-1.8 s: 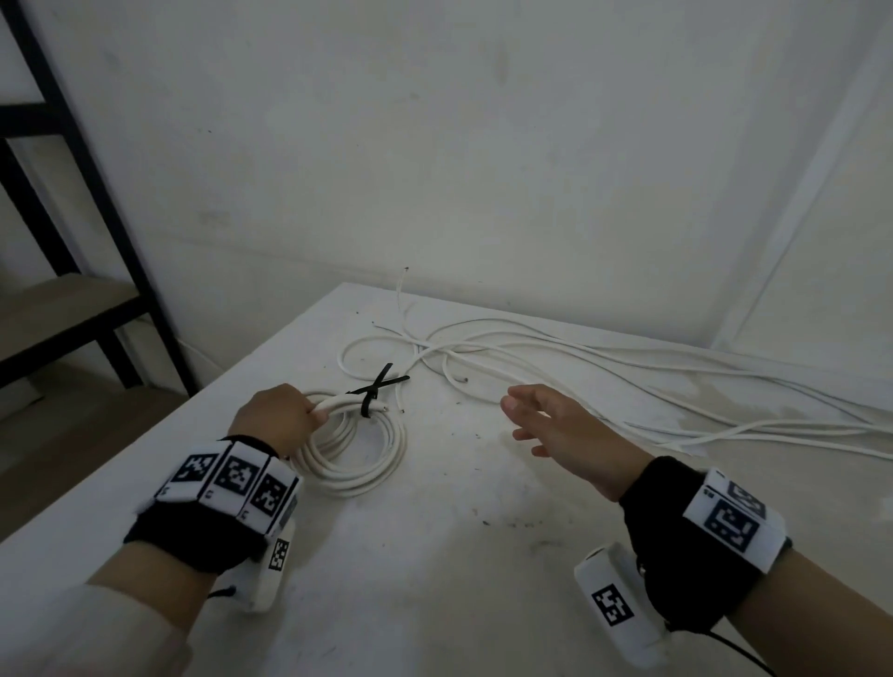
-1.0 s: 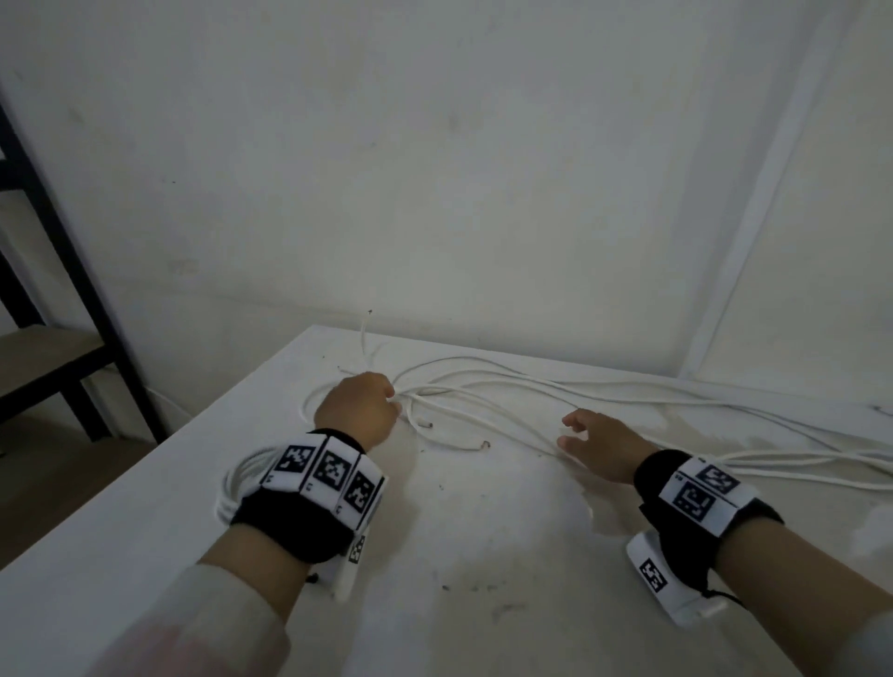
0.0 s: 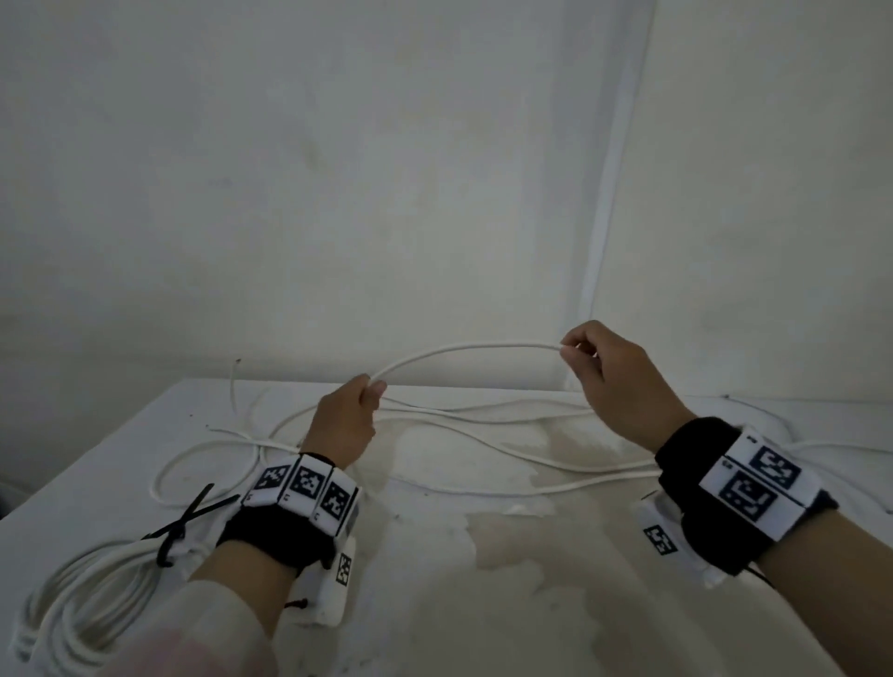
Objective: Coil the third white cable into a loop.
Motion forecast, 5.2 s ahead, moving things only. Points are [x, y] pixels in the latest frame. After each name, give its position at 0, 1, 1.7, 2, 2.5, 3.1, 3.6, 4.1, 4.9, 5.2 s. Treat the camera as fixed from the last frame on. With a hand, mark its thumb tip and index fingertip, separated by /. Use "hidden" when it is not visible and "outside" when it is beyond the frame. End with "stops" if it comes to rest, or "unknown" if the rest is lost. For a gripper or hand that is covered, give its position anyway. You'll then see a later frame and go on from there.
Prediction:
white cable: [481, 345] [483, 426] [555, 541] [555, 541] [549, 527] [562, 531] [587, 515] [570, 516] [595, 529] [590, 521]
left hand: [379, 376]/[373, 406] [443, 413]/[477, 412] [548, 466]/[575, 533] [556, 463]/[580, 530] [557, 460]/[581, 525] [559, 458]/[559, 504] [559, 526]/[555, 532] [561, 499]/[532, 501] [595, 522]/[530, 525] [552, 480]/[580, 557]
right hand: [562, 345]/[560, 350] [580, 496]/[558, 508] [595, 450]/[567, 450] [593, 463]/[580, 491] [596, 449]/[588, 473] [585, 461]/[604, 514] [617, 440]/[634, 491] [617, 458]/[637, 502] [630, 459]/[652, 495] [627, 448]/[645, 483]

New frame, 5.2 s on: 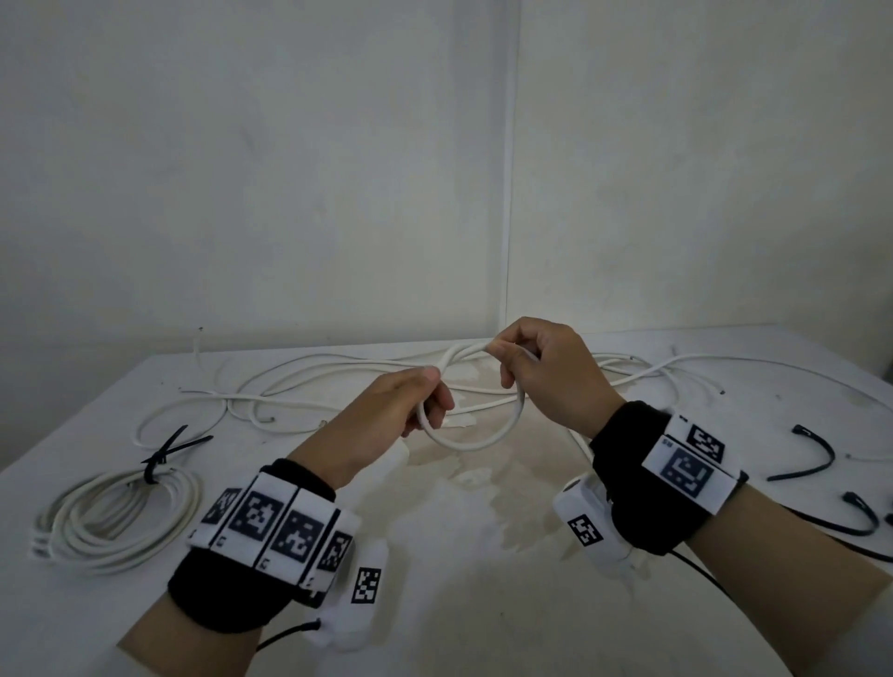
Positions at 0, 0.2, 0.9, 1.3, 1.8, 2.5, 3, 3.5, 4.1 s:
white cable: [470, 398] [470, 392] [421, 353] [353, 345] [360, 357] [421, 403] [422, 386] [432, 383] [355, 349]
left hand: [431, 362]/[447, 408] [427, 361]/[448, 393] [374, 337]/[390, 361] [300, 330]/[317, 356] [330, 326]/[345, 353] [408, 347]/[418, 381] [392, 337]/[402, 366] [401, 337]/[403, 377] [297, 307]/[308, 337]
right hand: [487, 338]/[496, 359] [489, 336]/[498, 356] [526, 335]/[515, 343] [531, 337]/[527, 328] [447, 383]/[450, 396] [417, 354]/[426, 357] [439, 323]/[430, 357] [442, 321]/[445, 349] [520, 331]/[516, 340]

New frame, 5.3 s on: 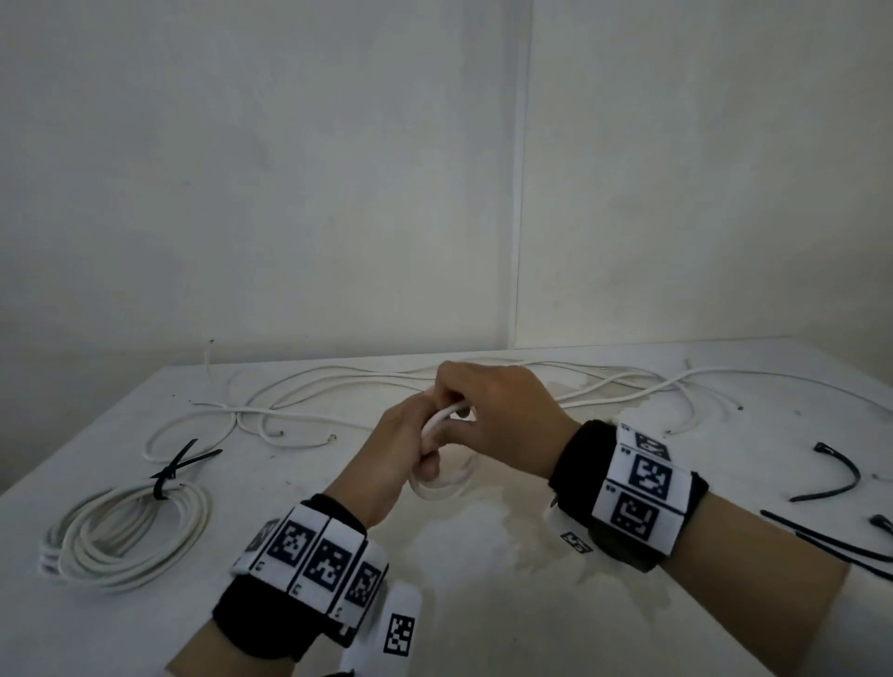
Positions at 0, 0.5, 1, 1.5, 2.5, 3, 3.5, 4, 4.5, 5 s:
white cable: [445, 452] [458, 450] [456, 433] [459, 435] [485, 445] [461, 424] [468, 433] [489, 441] [471, 439] [462, 446]
left hand: [442, 399]/[459, 428] [440, 374]/[452, 432] [436, 362]/[432, 411] [439, 364]/[433, 414] [459, 375]/[470, 430] [425, 360]/[427, 403] [428, 367]/[430, 414] [444, 394]/[472, 433] [419, 381]/[443, 416] [416, 379]/[430, 421]
right hand: [415, 429]/[447, 412] [459, 362]/[468, 370] [451, 380]/[445, 359] [456, 392]/[460, 404] [494, 415]/[469, 414] [477, 410]/[464, 408] [486, 410]/[480, 423] [505, 356]/[493, 410] [506, 371]/[478, 411] [494, 457]/[478, 426]

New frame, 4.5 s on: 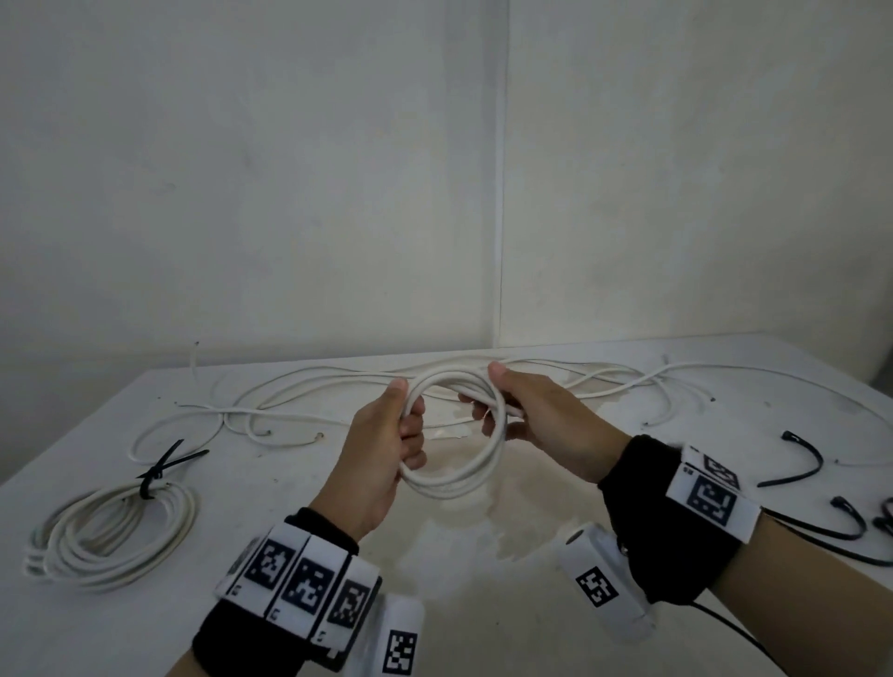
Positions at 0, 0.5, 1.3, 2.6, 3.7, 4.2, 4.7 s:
white cable: [452, 430] [444, 437] [447, 434] [455, 430] [476, 433] [485, 455] [480, 437]
left hand: [403, 376]/[425, 408] [399, 373]/[412, 413] [400, 367]/[414, 413] [427, 373]/[442, 375] [437, 377]/[447, 421] [460, 371]/[462, 427] [433, 371]/[451, 424]
right hand: [486, 365]/[459, 403] [475, 447]/[459, 418] [469, 442]/[456, 418] [473, 371]/[452, 397] [492, 349]/[467, 405] [487, 361]/[487, 414] [490, 378]/[493, 415]

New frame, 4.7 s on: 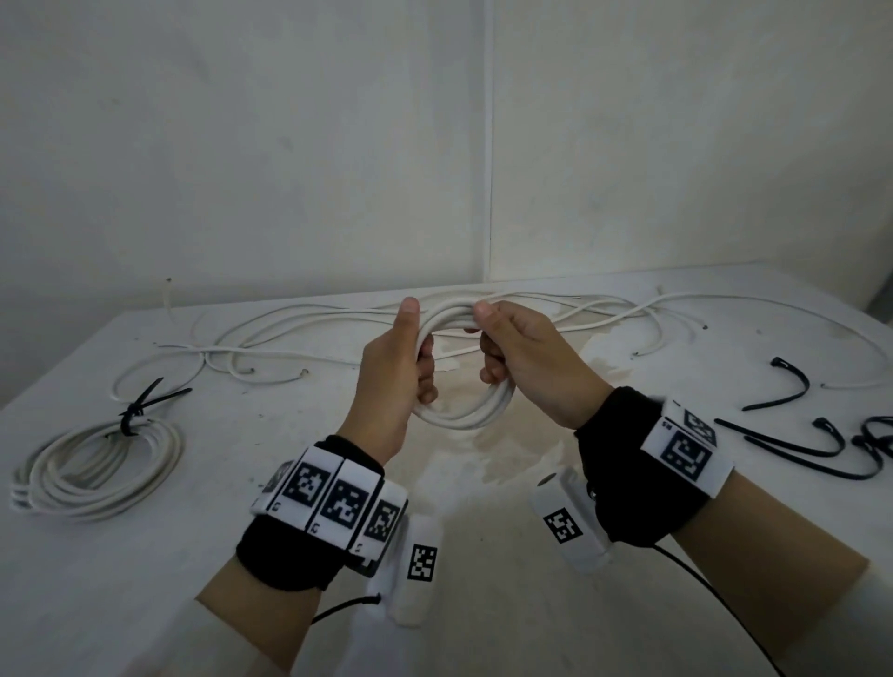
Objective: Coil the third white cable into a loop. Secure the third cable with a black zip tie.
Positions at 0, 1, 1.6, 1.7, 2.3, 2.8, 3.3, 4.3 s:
white cable: [463, 364] [560, 376] [621, 379] [620, 374] [605, 373] [546, 364] [463, 361] [418, 344]
black zip tie: [798, 388] [798, 388] [798, 388] [798, 388] [794, 367] [685, 314] [499, 389] [403, 319]
left hand: [413, 296]/[433, 351] [541, 307]/[551, 353] [599, 309]/[605, 353] [598, 305]/[603, 350] [585, 310]/[589, 352] [522, 303]/[527, 342] [426, 307]/[440, 346] [387, 295]/[390, 315]
right hand: [473, 303]/[477, 341] [585, 310]/[580, 342] [760, 349]/[768, 355] [775, 361]/[791, 378] [786, 383]/[797, 380] [668, 334]/[670, 336] [510, 399]/[516, 392] [427, 349]/[410, 322]

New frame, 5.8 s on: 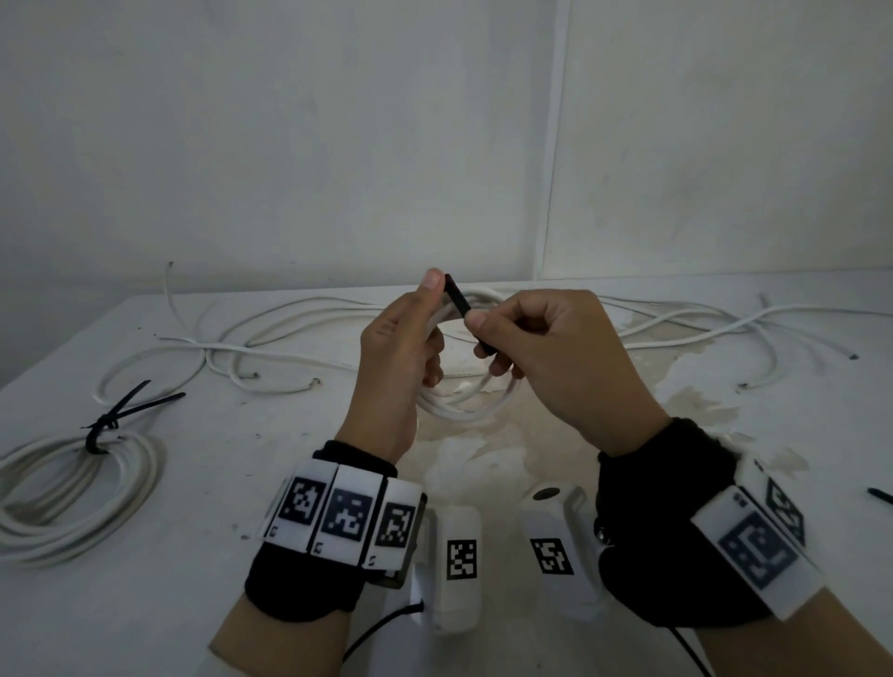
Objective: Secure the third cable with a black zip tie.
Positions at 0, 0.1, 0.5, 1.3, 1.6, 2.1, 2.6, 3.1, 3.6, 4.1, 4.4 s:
white cable: [466, 356] [466, 355] [466, 354] [476, 356] [472, 357] [476, 373] [498, 394] [498, 387] [518, 403] [477, 359] [462, 347]
black zip tie: [465, 309] [465, 306] [470, 309] [485, 283] [502, 300] [508, 288] [545, 277] [550, 263] [560, 278] [454, 241] [435, 235]
left hand: [436, 272]/[461, 309] [434, 271]/[461, 305] [445, 276]/[465, 309] [477, 281]/[487, 285] [503, 296]/[504, 282] [504, 313]/[510, 309] [522, 330]/[533, 323] [537, 303]/[541, 321] [542, 321]/[549, 340] [451, 254]/[466, 296] [425, 241]/[423, 296]
right hand: [466, 307]/[471, 336] [466, 307]/[471, 334] [467, 306]/[475, 338] [476, 300]/[485, 307] [498, 270]/[483, 279] [498, 273]/[500, 279] [534, 255]/[549, 275] [534, 246]/[547, 259] [538, 264]/[558, 264] [486, 296]/[468, 297] [495, 318]/[484, 300]

